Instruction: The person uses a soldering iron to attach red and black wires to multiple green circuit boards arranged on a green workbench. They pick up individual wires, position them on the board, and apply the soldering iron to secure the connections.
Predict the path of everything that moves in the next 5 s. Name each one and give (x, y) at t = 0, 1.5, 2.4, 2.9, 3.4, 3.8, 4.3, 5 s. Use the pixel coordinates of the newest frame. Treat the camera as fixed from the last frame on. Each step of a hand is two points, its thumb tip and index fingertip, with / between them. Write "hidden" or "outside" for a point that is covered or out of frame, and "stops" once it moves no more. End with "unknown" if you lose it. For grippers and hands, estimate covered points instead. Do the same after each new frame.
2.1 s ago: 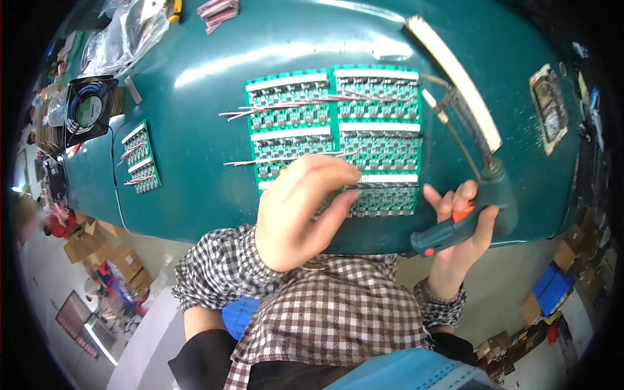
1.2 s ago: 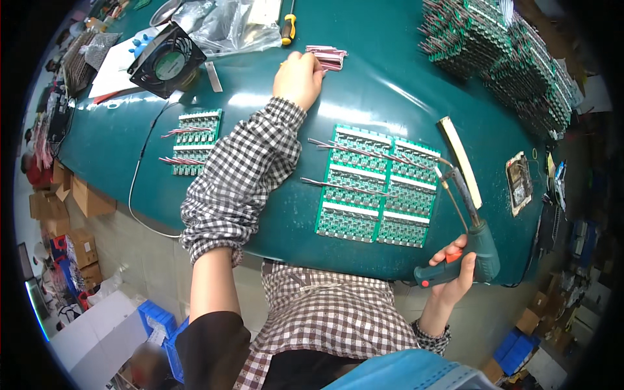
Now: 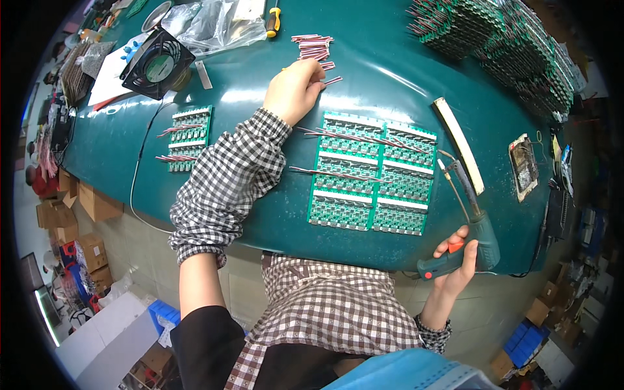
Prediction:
green soldering gun with orange trigger: (480, 223) (491, 229) (477, 254) (471, 255) (455, 260) stops
short red, white and black wire: (329, 82) (399, 182) (386, 184) (384, 182) (386, 183) (386, 184) hidden hidden
left hand: (320, 83)/(318, 75) (391, 188)/(388, 180) (387, 183)/(385, 180) stops
right hand: (476, 242)/(460, 231) (484, 251)/(469, 233) (462, 275)/(460, 253) (454, 276)/(453, 259) (423, 283)/(441, 266) (421, 281)/(436, 269) stops

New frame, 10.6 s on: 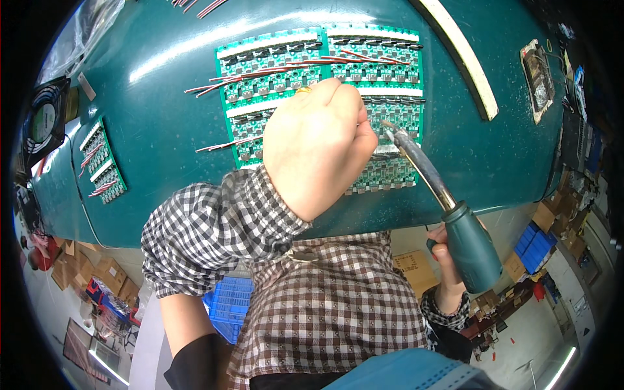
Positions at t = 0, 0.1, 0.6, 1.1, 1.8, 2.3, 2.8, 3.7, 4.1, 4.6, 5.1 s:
green soldering gun with orange trigger: (458, 217) (459, 218) (493, 190) (501, 176) (501, 174) (501, 173) (504, 171) (506, 174) (506, 174) (508, 175) (504, 195)
right hand: (419, 246)/(438, 229) (421, 247)/(438, 229) (484, 219)/(468, 195) (501, 205)/(475, 181) (500, 204)/(474, 180) (502, 203)/(475, 180) (503, 199)/(477, 177) (506, 203)/(480, 180) (506, 203)/(480, 181) (508, 204)/(482, 180) (503, 230)/(474, 200)

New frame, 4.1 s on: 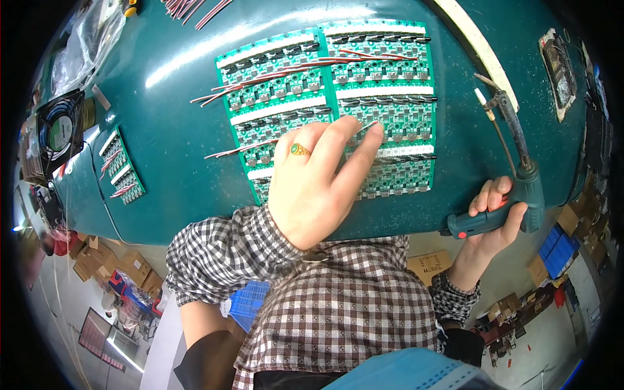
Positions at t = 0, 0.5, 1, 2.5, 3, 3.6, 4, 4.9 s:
green soldering gun with orange trigger: (527, 177) (529, 178) (524, 201) (521, 186) (519, 185) (520, 190) (520, 189) (515, 47)
short red, white and black wire: (362, 129) (365, 129) hidden (339, 125) stops
short red, white and black wire: hidden hidden (205, 12) (235, 19) (223, 9) (249, 18) (253, 12) (391, 149)
left hand: (349, 160)/(379, 130) (347, 163)/(389, 134) (365, 161)/(373, 130) (240, 15)/(232, 13) (237, 13)/(231, 7) (252, 17)/(251, 15) (254, 10)/(248, 13) (393, 128)/(396, 116)
right hand: (527, 209)/(500, 184) (529, 210)/(503, 183) (521, 240)/(492, 206) (514, 218)/(491, 189) (513, 219)/(491, 189) (512, 222)/(492, 193) (512, 219)/(490, 191) (428, 135)/(472, 65)

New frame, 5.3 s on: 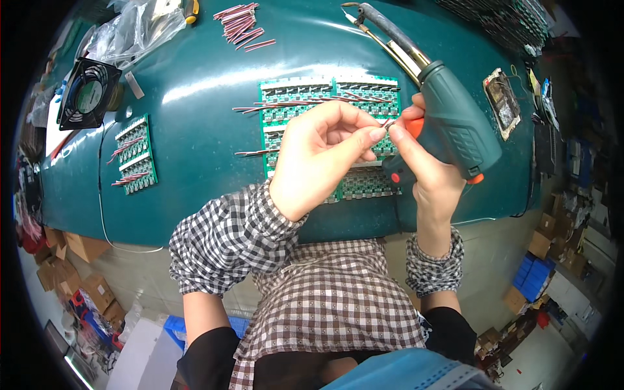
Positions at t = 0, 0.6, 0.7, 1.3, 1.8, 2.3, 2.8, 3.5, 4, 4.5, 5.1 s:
green soldering gun with orange trigger: (439, 81) (441, 69) (453, 71) (492, 163) (466, 176) (447, 158) (501, 187) (472, 205) (457, 210) (451, 213) (450, 214)
short red, white and black wire: (378, 129) (373, 115) (370, 113) (349, 105) (399, 192) (388, 195) (354, 146) (359, 144) (360, 143) hidden hidden
short red and white wire strand: (386, 125) (387, 112) (378, 101) (323, 50) (323, 50) (323, 50) (323, 50) (323, 50) (323, 50) (323, 50) hidden
left hand: (376, 134)/(376, 126) (375, 122)/(370, 116) (352, 85)/(346, 76) (344, 110)/(344, 97) (384, 195)/(392, 186) (385, 202)/(389, 192) (362, 145)/(359, 140) stops
right hand: (393, 126)/(414, 91) (397, 112)/(418, 83) (407, 111)/(430, 83) (480, 185)/(472, 163) (434, 207)/(441, 179) (406, 192)/(424, 163) (492, 215)/(479, 182) (464, 231)/(453, 207) (438, 243)/(441, 214) (422, 244)/(438, 217) (419, 246)/(432, 223)

